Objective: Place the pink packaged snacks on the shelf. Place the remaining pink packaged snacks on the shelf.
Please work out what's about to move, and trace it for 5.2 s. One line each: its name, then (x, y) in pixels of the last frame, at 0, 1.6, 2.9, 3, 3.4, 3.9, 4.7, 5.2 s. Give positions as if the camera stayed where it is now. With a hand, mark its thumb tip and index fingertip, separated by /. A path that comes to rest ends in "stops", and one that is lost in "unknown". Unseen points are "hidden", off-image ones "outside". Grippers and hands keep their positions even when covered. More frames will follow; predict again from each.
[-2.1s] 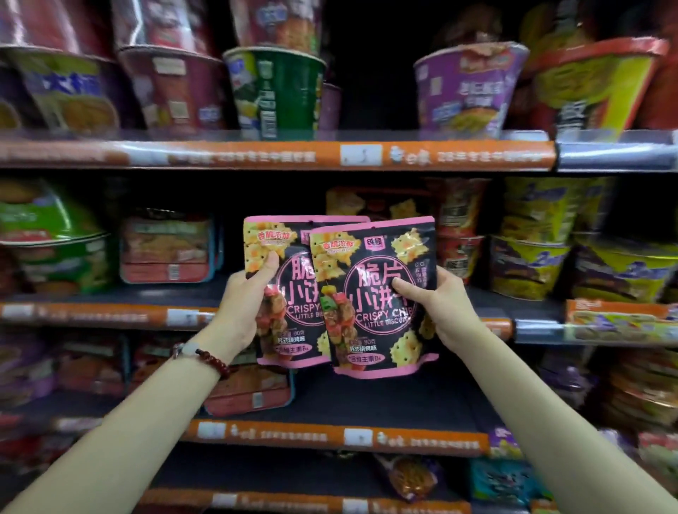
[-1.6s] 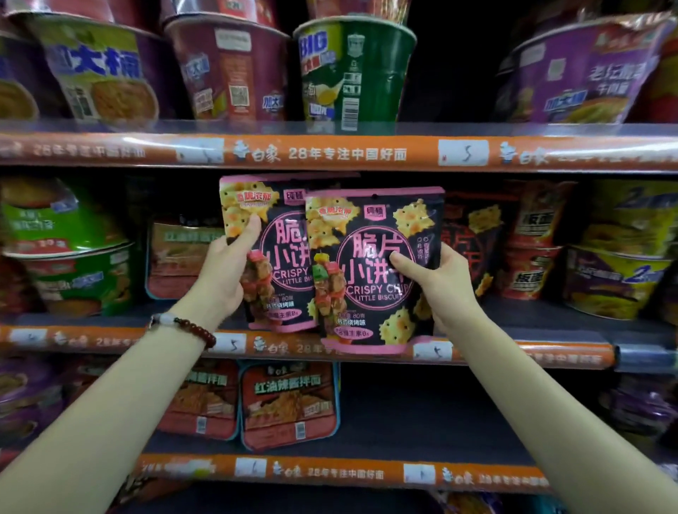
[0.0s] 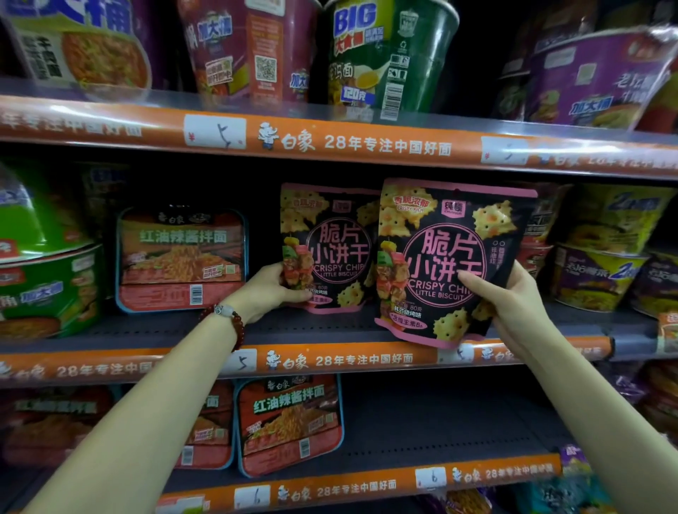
pink and black biscuit pouch: (447, 263) (340, 258) hidden hidden hidden hidden hidden hidden
left hand: (312, 298)/(308, 272) (264, 380)/(271, 325) outside outside outside outside outside outside
right hand: (463, 277)/(468, 250) (350, 299)/(358, 273) outside outside outside outside outside outside

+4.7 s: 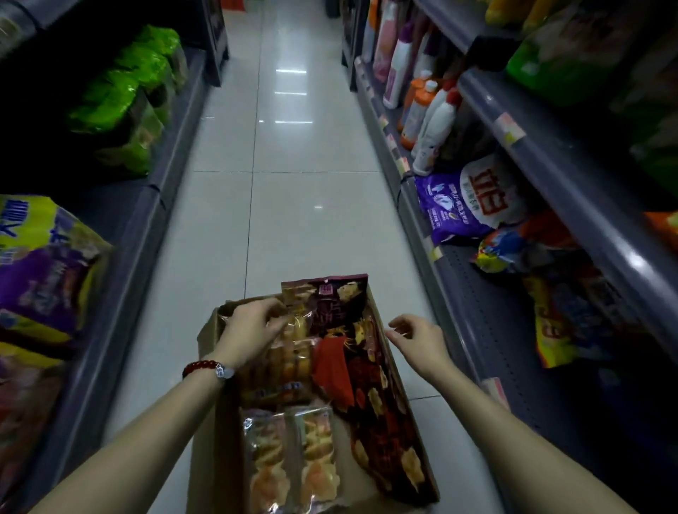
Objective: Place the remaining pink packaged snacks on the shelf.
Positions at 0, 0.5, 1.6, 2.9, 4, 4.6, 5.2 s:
pink and black biscuit pouch: (326, 309) (326, 309) (333, 301) (296, 237) hidden hidden hidden
pink and black biscuit pouch: (369, 344) (369, 344) (374, 346) (379, 306) hidden hidden hidden
left hand: (290, 319)/(287, 311) (290, 295)/(269, 268) (297, 279)/(304, 272) (265, 210)/(277, 227) unknown
right hand: (386, 328)/(389, 329) (382, 327)/(382, 332) (391, 344)/(382, 352) (414, 302)/(407, 286) unknown

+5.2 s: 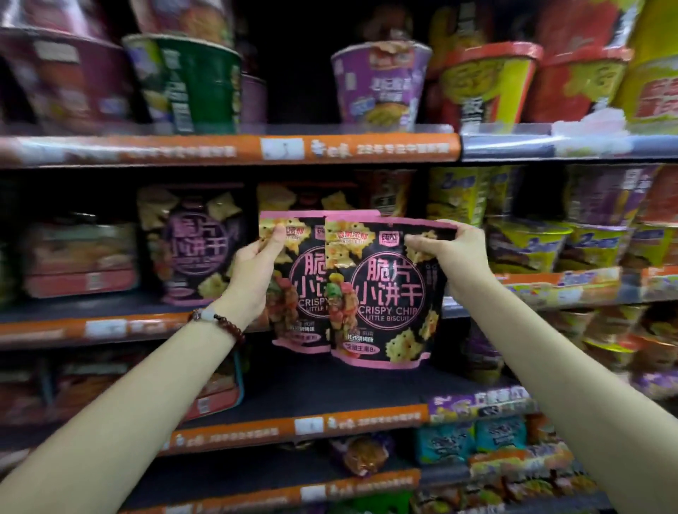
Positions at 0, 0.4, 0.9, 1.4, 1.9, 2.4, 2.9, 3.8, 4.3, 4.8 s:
pink and black biscuit pouch: (310, 281) (199, 242) (195, 250) (189, 251) (182, 244) (196, 243) (198, 243) hidden hidden hidden
pink and black biscuit pouch: (385, 291) (305, 238) (297, 240) (297, 243) (286, 241) (271, 239) (263, 242) (180, 244) stops
left hand: (283, 222)/(294, 234) (154, 182)/(168, 199) (186, 230)/(169, 224) (186, 293)/(177, 266) (170, 279)/(165, 258) (185, 290)/(176, 254) (165, 291)/(161, 279) (114, 326)/(122, 304) stops
right hand: (402, 240)/(414, 234) (325, 188)/(339, 181) (309, 219)/(343, 189) (305, 268)/(330, 236) (294, 264)/(323, 237) (283, 265)/(316, 240) (280, 289)/(299, 256) (203, 281)/(222, 257) (193, 279)/(214, 257) (196, 294)/(221, 256)

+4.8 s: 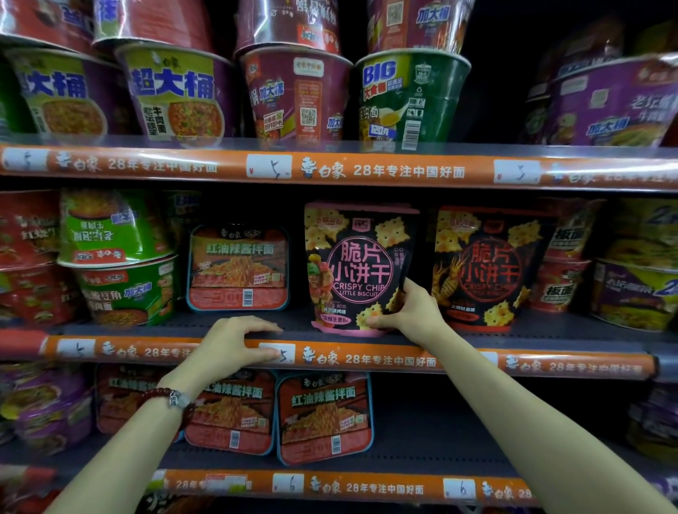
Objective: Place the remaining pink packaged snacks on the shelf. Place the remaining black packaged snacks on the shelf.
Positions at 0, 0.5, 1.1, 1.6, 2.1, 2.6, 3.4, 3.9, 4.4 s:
left hand: (282, 351)/(283, 325) (281, 352)/(284, 328) (456, 352)/(454, 344) outside outside outside outside outside outside
right hand: (364, 324)/(382, 283) (370, 326)/(392, 292) (519, 362)/(510, 342) outside outside unknown

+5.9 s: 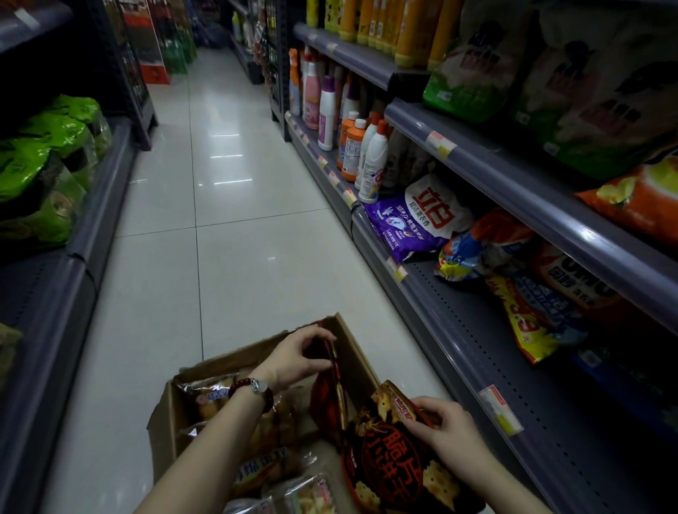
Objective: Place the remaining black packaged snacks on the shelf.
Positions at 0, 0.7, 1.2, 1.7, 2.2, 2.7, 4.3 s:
black and red biscuit pouch: (328, 394) (327, 403) (320, 336) outside hidden hidden hidden
black and red biscuit pouch: (397, 458) (404, 455) (423, 395) (401, 115) hidden hidden hidden
left hand: (332, 362)/(339, 337) (317, 373)/(311, 356) (305, 298)/(299, 295) unknown
right hand: (402, 419)/(396, 415) (403, 410)/(398, 411) (421, 322)/(416, 325) outside unknown

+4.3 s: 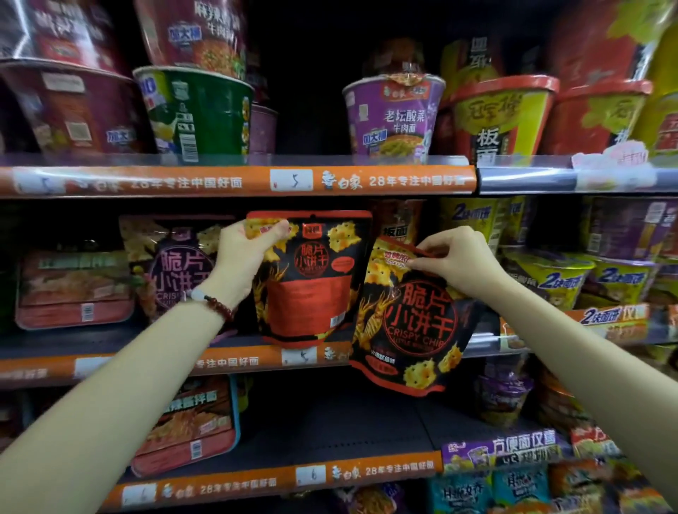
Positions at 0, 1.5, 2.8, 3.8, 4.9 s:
black and red biscuit pouch: (309, 278) (289, 273) (289, 273) (289, 273) hidden
black and red biscuit pouch: (415, 318) (384, 335) (380, 278) (364, 274) (296, 277)
left hand: (282, 221)/(278, 224) (265, 322)/(261, 316) (264, 351)/(266, 340) stops
right hand: (406, 259)/(414, 246) (373, 279)/(382, 263) (375, 224)/(409, 227) (380, 293)/(387, 262) (304, 319)/(325, 277)

